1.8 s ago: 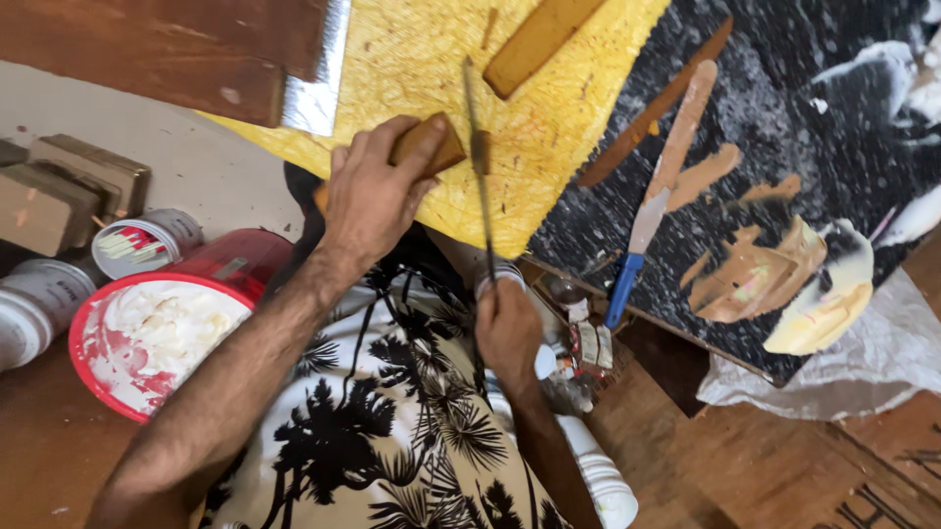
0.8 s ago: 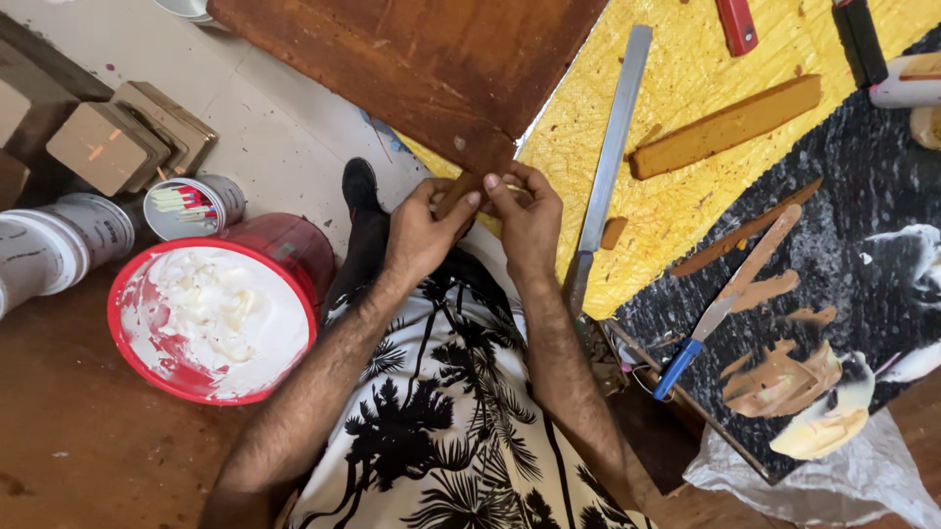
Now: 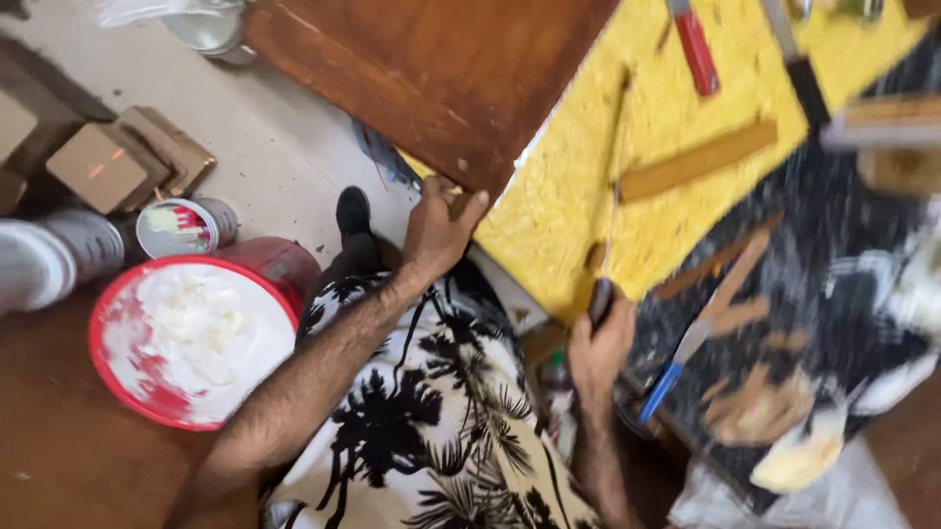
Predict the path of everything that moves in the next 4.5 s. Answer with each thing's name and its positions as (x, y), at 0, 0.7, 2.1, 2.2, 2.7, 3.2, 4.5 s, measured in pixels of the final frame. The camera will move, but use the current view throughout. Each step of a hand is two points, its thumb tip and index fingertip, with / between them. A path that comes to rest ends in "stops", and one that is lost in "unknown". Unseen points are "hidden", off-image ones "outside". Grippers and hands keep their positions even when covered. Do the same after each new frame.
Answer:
long serrated knife with dark handle: (613, 206) (480, 200) (452, 181) (451, 179) (600, 128) (617, 156) (640, 166)
dark brown cake strip: (459, 198) (459, 206) (454, 202) (453, 200) (489, 264) (597, 207) (639, 205)
left hand: (483, 195)/(451, 181) (469, 205)/(444, 188) (467, 205)/(423, 172) (465, 206)/(422, 174) (498, 242)/(489, 212) (500, 209)/(516, 141) (517, 188)/(554, 149)
right hand: (582, 305)/(601, 282) (544, 256)/(553, 233) (508, 235)/(517, 213) (505, 232)/(514, 211) (587, 251)/(606, 236) (614, 225)/(647, 211) (542, 204)/(563, 178)

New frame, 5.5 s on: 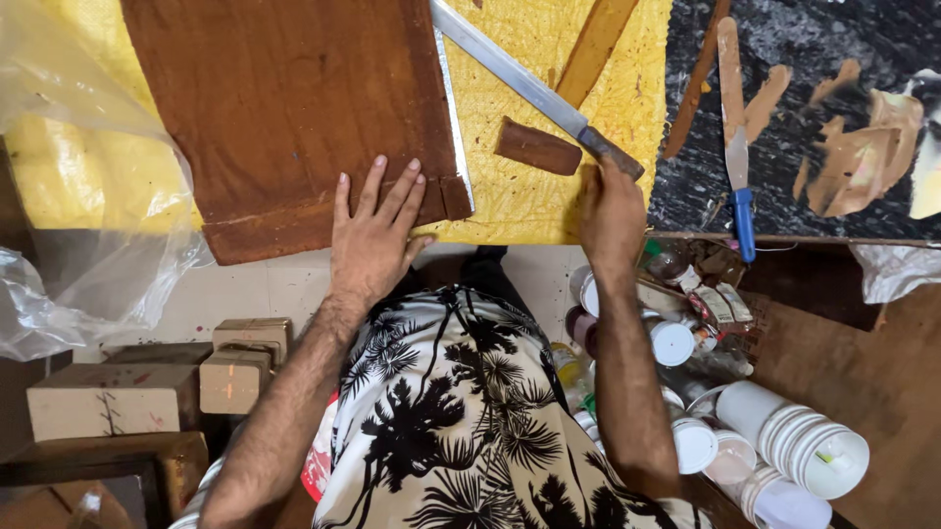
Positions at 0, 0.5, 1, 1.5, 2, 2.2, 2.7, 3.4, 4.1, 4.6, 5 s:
small thin cake offcut: (518, 193) (476, 204) hidden hidden hidden hidden (447, 190) stops
square cake piece: (454, 198) (451, 198) (448, 198) (444, 198) (470, 194) (525, 213) (482, 243) (483, 213) (518, 149) (518, 148) (495, 165)
blue-handled palette knife: (735, 140) (735, 140) (735, 140) (735, 140) (735, 140) (735, 140) (735, 140) (814, 216) (624, 222) (620, 245) (574, 247)
left hand: (435, 237)/(419, 176) (453, 223)/(459, 189) (463, 226)/(462, 190) (430, 240)/(424, 152) (410, 232)/(396, 149) (416, 235)/(391, 152) (520, 237)/(515, 212) (512, 190)/(529, 175) (536, 155)/(545, 127) (520, 152)/(535, 119) (487, 164)/(513, 148)
right hand: (588, 185)/(599, 160) (492, 212)/(496, 195) (471, 207)/(474, 200) (468, 215)/(471, 191) (455, 222)/(458, 173) (503, 228)/(522, 184) (655, 231)/(686, 205) (791, 272)/(817, 252) (653, 314)/(641, 292) (641, 333)/(646, 293) (626, 316)/(619, 283)

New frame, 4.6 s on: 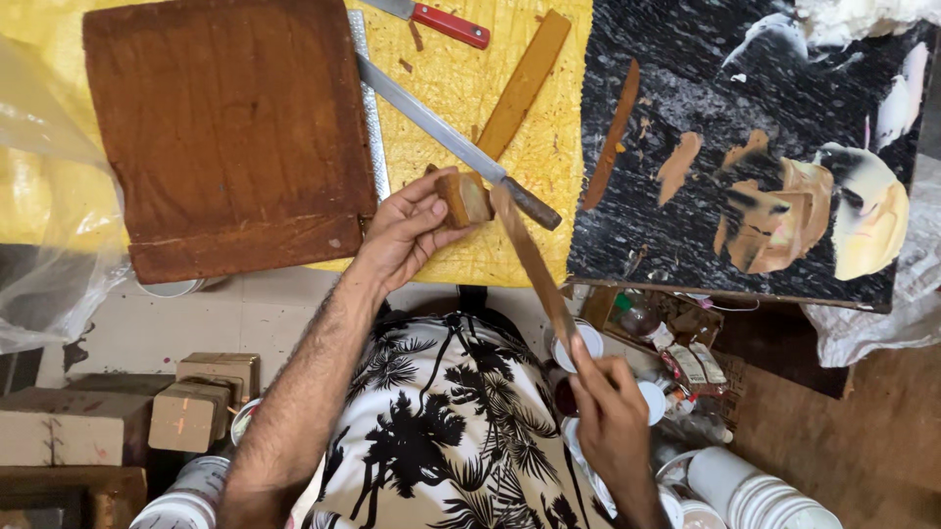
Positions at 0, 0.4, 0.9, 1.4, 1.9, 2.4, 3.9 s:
small thin cake offcut: (366, 228) (366, 228) (366, 228) (366, 228) (366, 228) (366, 228) (418, 239)
square cake piece: (465, 198) (441, 214) (334, 302) (322, 324) (334, 301) (352, 318) (345, 334)
blue-handled palette knife: (545, 287) (503, 289) (592, 284) (713, 267) (717, 252) (426, 330) (668, 194)
left hand: (441, 200)/(458, 172) (411, 212)/(439, 198) (309, 303)/(336, 278) (300, 326)/(324, 303) (317, 306)/(345, 273) (331, 315)/(370, 278) (321, 341)/(345, 290)
right hand: (565, 372)/(564, 332) (554, 356)/(543, 323) (621, 358)/(623, 323) (690, 325)/(704, 301) (698, 305)/(706, 283) (454, 415)/(447, 382) (420, 243)/(426, 231)

